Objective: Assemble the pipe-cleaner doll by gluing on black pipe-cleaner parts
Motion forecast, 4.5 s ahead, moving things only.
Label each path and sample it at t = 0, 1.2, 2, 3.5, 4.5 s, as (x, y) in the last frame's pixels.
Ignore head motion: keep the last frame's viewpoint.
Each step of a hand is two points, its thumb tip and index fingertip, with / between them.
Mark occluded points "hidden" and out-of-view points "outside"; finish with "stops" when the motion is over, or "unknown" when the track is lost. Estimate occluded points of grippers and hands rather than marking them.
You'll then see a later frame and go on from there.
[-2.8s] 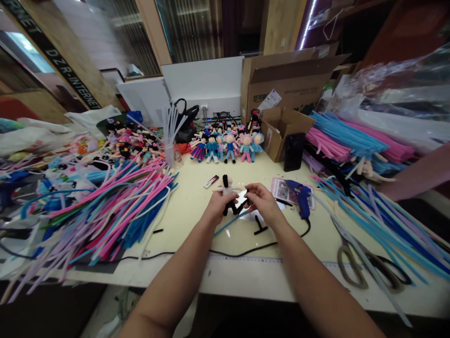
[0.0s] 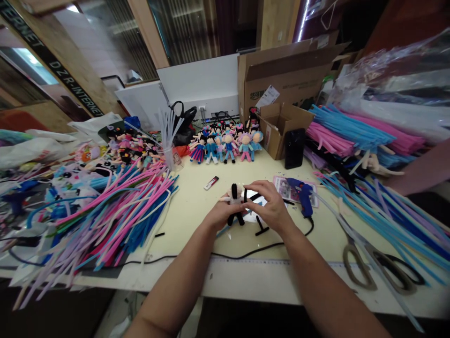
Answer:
left hand: (247, 205)/(245, 199) (253, 213)/(245, 206) (253, 212)/(246, 204) (252, 214)/(248, 211) (252, 212)/(250, 209)
right hand: (246, 201)/(244, 188) (244, 203)/(242, 187) (244, 203)/(243, 188) (245, 202)/(241, 190) (255, 198)/(256, 183)

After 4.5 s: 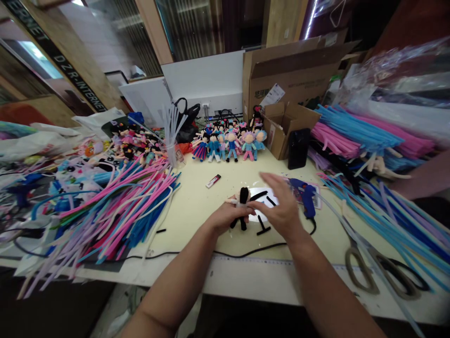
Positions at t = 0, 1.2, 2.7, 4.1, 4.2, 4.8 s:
right hand: (258, 197)/(260, 182) (245, 204)/(247, 190) (246, 200)/(244, 190) (248, 203)/(250, 187) (254, 198)/(257, 186) (254, 193)/(255, 197)

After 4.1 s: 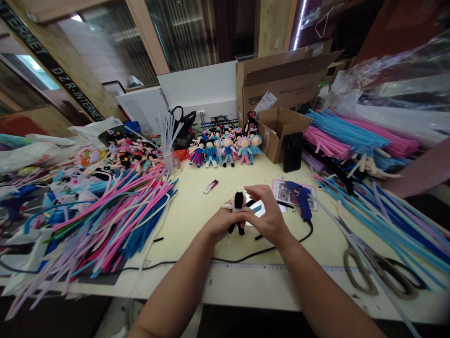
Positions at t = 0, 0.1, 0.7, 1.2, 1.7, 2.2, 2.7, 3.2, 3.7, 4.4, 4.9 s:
pipe-cleaner doll with black hair and legs: (238, 211) (238, 211) (242, 214) (240, 212) (237, 208) (238, 209) (231, 205) (233, 205) (238, 204) (239, 207) (241, 211)
left hand: (251, 216)/(246, 213) (251, 216)/(248, 213) (253, 222)/(252, 217) (251, 216)/(249, 212) (246, 212)/(243, 205) (247, 213)/(244, 208) (242, 205)/(243, 202) (244, 205)/(243, 203) (247, 206)/(241, 202) (247, 209)/(245, 201) (250, 215)/(247, 208)
right hand: (245, 208)/(246, 191) (250, 202)/(253, 191) (250, 197)/(251, 201) (266, 190)/(268, 201) (246, 203)/(237, 198) (246, 201)/(243, 202) (262, 189)/(265, 199) (258, 196)/(252, 196) (241, 201)/(243, 205) (249, 200)/(248, 185) (247, 204)/(245, 192)

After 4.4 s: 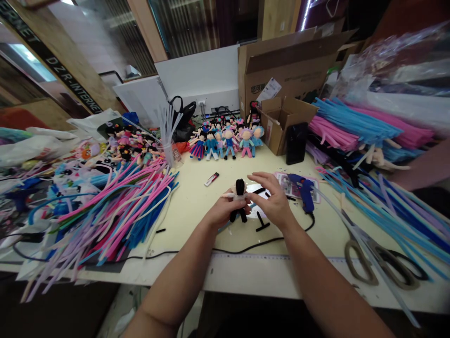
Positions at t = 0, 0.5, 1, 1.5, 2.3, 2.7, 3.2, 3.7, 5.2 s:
pipe-cleaner doll with black hair and legs: (239, 200) (241, 204) (242, 205) (243, 205) (241, 203) (243, 205) (236, 196) (235, 191) (231, 191)
left hand: (248, 202)/(245, 194) (250, 208)/(248, 201) (249, 208)/(248, 203) (251, 207)/(249, 201) (250, 205)/(249, 201) (252, 208)/(250, 207) (241, 203)/(244, 187) (243, 196)/(243, 184) (235, 188)/(238, 182)
right hand: (250, 192)/(248, 177) (248, 197)/(246, 184) (248, 196)/(245, 185) (245, 199)/(243, 185) (250, 192)/(248, 178) (246, 196)/(244, 186) (264, 179)/(266, 184) (236, 207)/(242, 195) (260, 190)/(258, 187)

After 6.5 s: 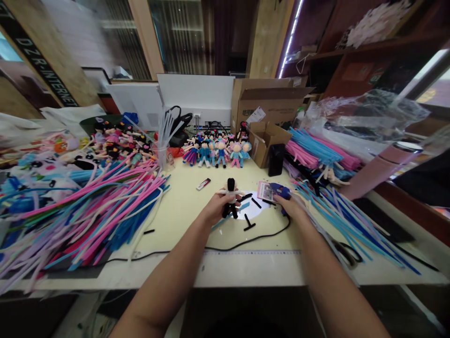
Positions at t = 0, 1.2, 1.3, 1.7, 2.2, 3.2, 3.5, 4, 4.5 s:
left hand: (236, 195)/(238, 191) (237, 201)/(238, 203) stops

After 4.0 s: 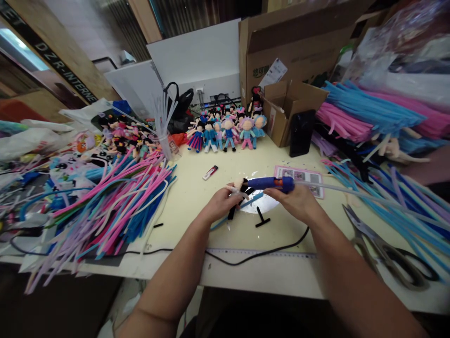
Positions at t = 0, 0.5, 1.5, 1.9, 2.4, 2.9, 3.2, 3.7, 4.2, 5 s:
pipe-cleaner doll with black hair and legs: (238, 196) (239, 196) (239, 194) (239, 194) (239, 194) (241, 195) (235, 190) (233, 190) (232, 189) (220, 186)
blue hot glue gun: (274, 184) (276, 182) (282, 180) (282, 179) (282, 179) (289, 181) (299, 172) (306, 182) (305, 186) (305, 186)
short black pipe-cleaner piece: (272, 193) (272, 193) (272, 193) (272, 193) (272, 193) (272, 193) (272, 193) (272, 193) (272, 193) (244, 181)
left hand: (244, 196)/(247, 198) (245, 196)/(247, 199) (244, 197)/(245, 190) (245, 197)/(246, 190) (244, 198)/(246, 188) (244, 202)/(248, 190) (242, 192)/(243, 189) (241, 193)/(243, 189) (239, 190)/(242, 187) (235, 185)/(233, 179)
right hand: (265, 189)/(268, 192) (267, 187)/(268, 189) (271, 184)/(271, 188) (270, 185)/(271, 187) (271, 184)/(270, 186) (278, 187)/(282, 195) (290, 176)/(287, 176) (300, 187)/(305, 179) (286, 213)/(284, 213) (246, 191)/(244, 176)

